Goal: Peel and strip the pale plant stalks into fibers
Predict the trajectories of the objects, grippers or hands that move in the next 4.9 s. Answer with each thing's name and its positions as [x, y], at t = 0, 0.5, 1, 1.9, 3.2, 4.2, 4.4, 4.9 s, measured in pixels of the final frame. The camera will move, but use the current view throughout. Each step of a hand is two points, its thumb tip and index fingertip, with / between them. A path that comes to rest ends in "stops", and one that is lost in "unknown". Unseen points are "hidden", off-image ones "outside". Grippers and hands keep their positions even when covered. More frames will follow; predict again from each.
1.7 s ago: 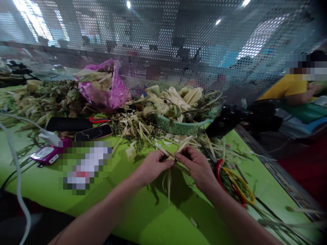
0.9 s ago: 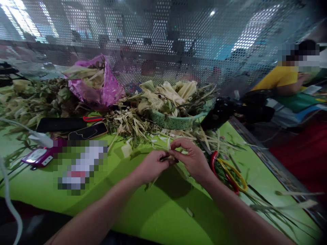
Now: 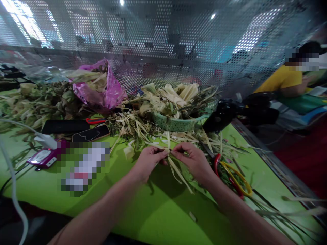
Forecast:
pale split plant stalk: [169, 152] [162, 145] [162, 147] [161, 148] [169, 153] [165, 152] [163, 158] [166, 159]
left hand: [171, 153]/[170, 155] [163, 145]/[159, 141] [164, 145]/[161, 144] [167, 149]/[161, 146] [170, 160]/[173, 162] [168, 158]/[171, 160] [167, 166]/[171, 168] [169, 169]/[170, 172]
right hand: [172, 151]/[174, 155] [167, 156]/[169, 157] [164, 161]/[168, 167] [168, 162]/[162, 162] [173, 152]/[172, 151] [171, 155]/[169, 154] [169, 161]/[164, 161] [169, 158]/[170, 158]

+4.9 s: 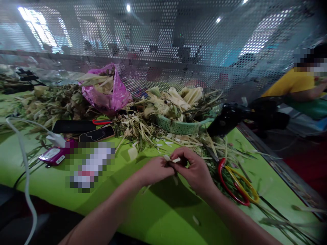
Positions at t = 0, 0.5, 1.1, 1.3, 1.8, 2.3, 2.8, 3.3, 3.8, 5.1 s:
left hand: [172, 171]/[173, 174] [175, 164]/[177, 163] [176, 169]/[176, 166] [176, 169]/[177, 166] [175, 169]/[175, 167] [174, 167]/[175, 167] [167, 163]/[176, 162] [172, 159]/[178, 159] [170, 157]/[168, 155] [166, 157]/[169, 157]
right hand: [173, 160]/[174, 160] [176, 159]/[166, 153] [177, 162]/[170, 161] [176, 161]/[167, 157] [174, 160]/[172, 159] [177, 159]/[174, 160] [178, 158]/[176, 159] [178, 157]/[175, 156] [178, 156]/[174, 150] [174, 158]/[175, 156]

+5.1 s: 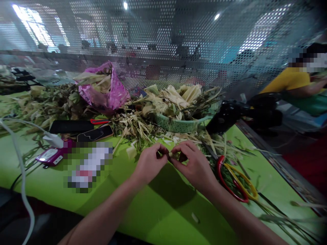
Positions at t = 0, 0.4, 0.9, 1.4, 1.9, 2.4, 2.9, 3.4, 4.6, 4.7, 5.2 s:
left hand: [165, 156]/[167, 155] [166, 153]/[167, 152] [166, 155]/[168, 154] [167, 152]/[166, 151] [168, 156]/[172, 152] [165, 153]/[163, 158] [169, 158]/[168, 163] [171, 156]/[172, 158] [174, 161]/[176, 161] [177, 160]/[175, 164] [179, 162]/[175, 168]
right hand: [173, 156]/[174, 155] [175, 153]/[175, 154] [172, 157]/[171, 153] [176, 153]/[177, 153] [177, 157]/[177, 156] [183, 151]/[177, 139] [177, 153]/[174, 151] [186, 142]/[185, 138] [179, 151]/[180, 153] [179, 150]/[180, 152] [181, 148]/[182, 143]

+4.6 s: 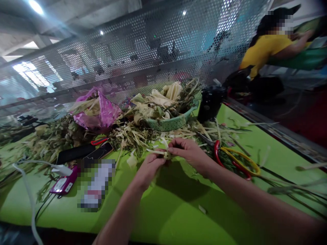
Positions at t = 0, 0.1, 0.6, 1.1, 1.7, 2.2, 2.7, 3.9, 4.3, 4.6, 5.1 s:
pale split plant stalk: [166, 153] [166, 153] [168, 155] [173, 159] [161, 150] [159, 147] [159, 150] [165, 153] [167, 154] [162, 149] [163, 153]
left hand: [167, 160]/[169, 159] [169, 158]/[169, 162] [171, 159]/[170, 166] [175, 167]/[177, 172] [161, 150]/[164, 151] [158, 148]/[159, 142] [159, 148]/[161, 147] [164, 151]/[164, 149] [166, 152]/[166, 154] [163, 150]/[162, 150] [163, 150]/[162, 154]
right hand: [168, 149]/[171, 151] [168, 149]/[171, 150] [171, 145]/[171, 141] [168, 151]/[171, 153] [167, 148]/[172, 152] [167, 151]/[169, 150] [170, 154]/[172, 157] [170, 147]/[172, 149] [172, 143]/[174, 146] [169, 144]/[171, 149] [168, 154]/[171, 158]

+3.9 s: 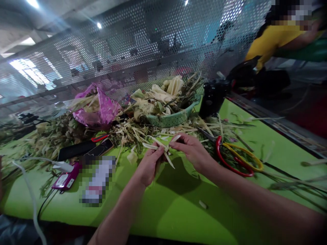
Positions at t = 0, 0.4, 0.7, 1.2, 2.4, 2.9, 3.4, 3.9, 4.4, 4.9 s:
left hand: [165, 147]/[165, 145] [166, 149]/[167, 150] [163, 146]/[163, 146] [164, 146]/[163, 150] [169, 150]/[170, 150] [161, 145]/[162, 146] [161, 146]/[162, 145] [167, 150]/[161, 144] [168, 153]/[166, 153] [156, 142]/[164, 146]
right hand: [170, 143]/[172, 145] [173, 139]/[175, 142] [170, 140]/[172, 145] [168, 150]/[171, 154] [171, 139]/[168, 136] [167, 144]/[171, 148] [172, 139]/[171, 136] [166, 146]/[165, 148] [168, 146]/[170, 150] [169, 147]/[170, 148]

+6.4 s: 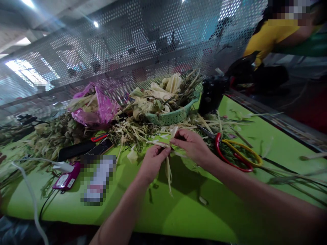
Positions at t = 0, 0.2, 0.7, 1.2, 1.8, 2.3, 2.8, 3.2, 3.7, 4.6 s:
pale split plant stalk: [169, 147] [166, 148] [168, 154] [161, 142] [160, 141] [157, 142] [160, 144] [165, 145] [158, 144] [162, 143]
left hand: [171, 148]/[174, 147] [170, 149]/[173, 149] [178, 156]/[178, 157] [161, 142]/[163, 142] [160, 140]/[161, 137] [158, 141]/[158, 138] [164, 147]/[162, 142] [166, 147]/[165, 144] [161, 145]/[159, 143] [163, 145]/[164, 145]
right hand: [171, 139]/[174, 143] [168, 144]/[166, 136] [167, 147]/[167, 150] [168, 142]/[171, 142] [161, 154]/[164, 159] [165, 155]/[166, 159] [166, 146]/[164, 147] [169, 142]/[172, 143] [169, 148]/[164, 145] [167, 143]/[171, 141]

